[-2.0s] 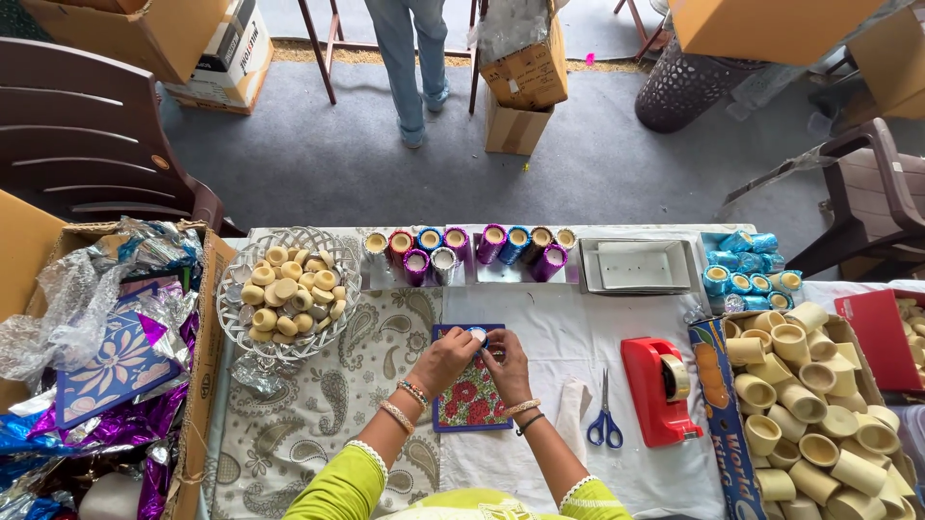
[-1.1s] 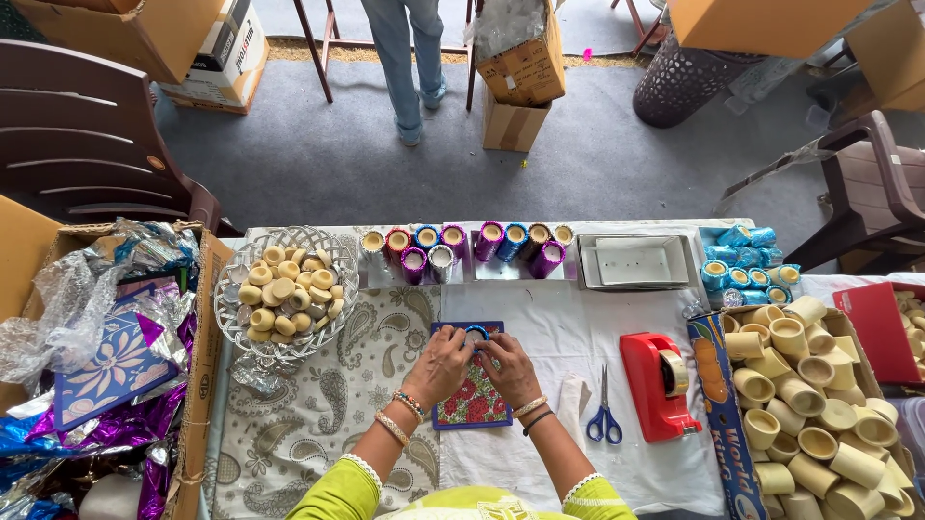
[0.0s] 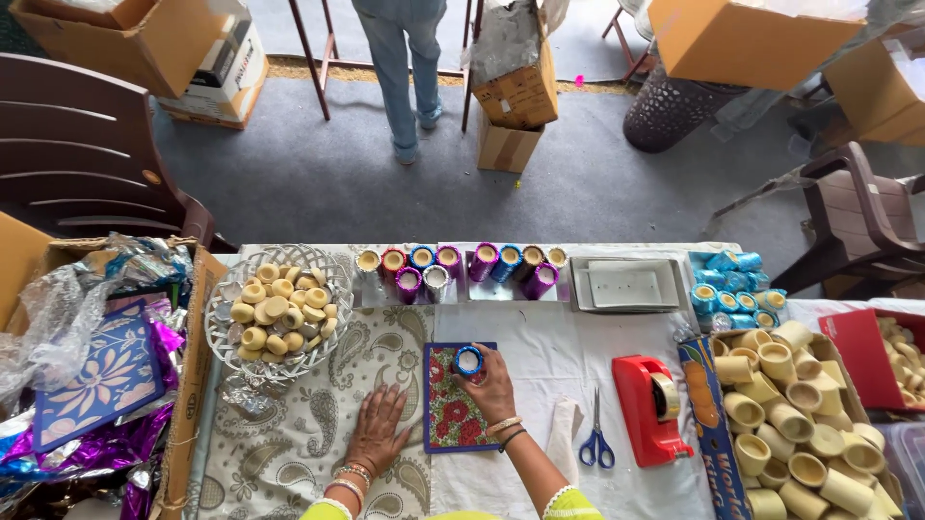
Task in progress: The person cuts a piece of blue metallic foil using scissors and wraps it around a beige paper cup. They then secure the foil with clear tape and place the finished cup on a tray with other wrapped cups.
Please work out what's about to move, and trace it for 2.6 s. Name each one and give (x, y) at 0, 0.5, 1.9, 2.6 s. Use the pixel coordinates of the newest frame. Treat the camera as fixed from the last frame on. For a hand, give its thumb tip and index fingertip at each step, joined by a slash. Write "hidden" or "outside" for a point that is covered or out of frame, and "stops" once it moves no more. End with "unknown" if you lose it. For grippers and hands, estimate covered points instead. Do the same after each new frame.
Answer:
blue foil-wrapped cup: (468, 361) (451, 334) (384, 286) (388, 286)
right hand: (453, 377)/(473, 344) (440, 349)/(456, 320) (380, 304)/(390, 270) (463, 429)/(469, 401)

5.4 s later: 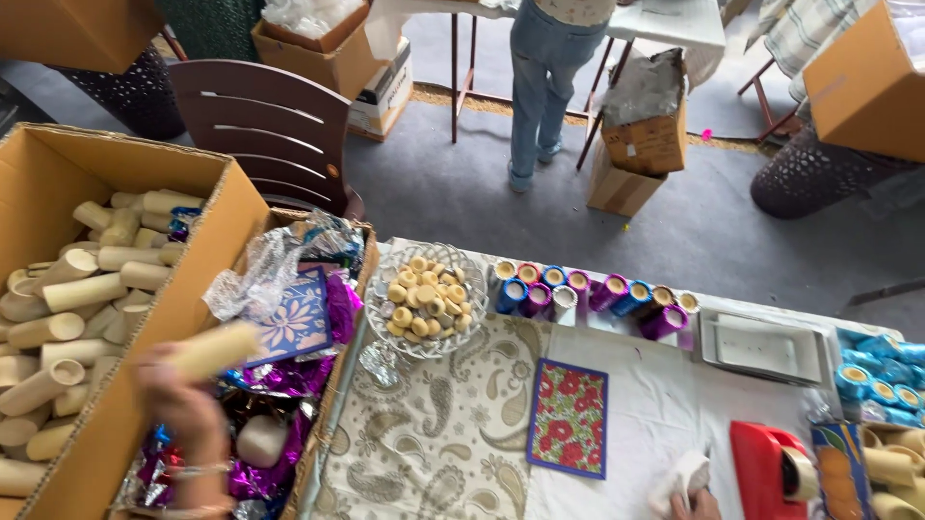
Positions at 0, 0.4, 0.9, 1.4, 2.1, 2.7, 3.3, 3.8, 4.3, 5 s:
beige paper tube cup: (211, 351) (540, 409) (549, 415) (566, 439) (564, 422) (551, 433) (577, 447) (584, 443) (577, 456) (596, 439)
white wiping cloth: (682, 481) (620, 429) (664, 452) (625, 400) (658, 434) (650, 450) (650, 465) (622, 429) (620, 483) (603, 489)
left hand: (168, 368)/(180, 351) (506, 389)/(518, 392) (520, 392)/(529, 394) (543, 397)/(558, 396) (569, 446)/(562, 410) (546, 447)/(551, 418) (569, 470)/(576, 435) (574, 463)/(576, 435) (566, 463)/(570, 436) (582, 454)/(584, 433)
right hand: (672, 488)/(687, 489) (609, 446)/(603, 416) (622, 458)/(631, 437) (568, 439)/(573, 404) (615, 430)/(616, 402) (629, 454)/(627, 448) (630, 455)/(617, 441) (607, 463)/(602, 450) (609, 458)/(597, 455) (593, 431)/(580, 431)

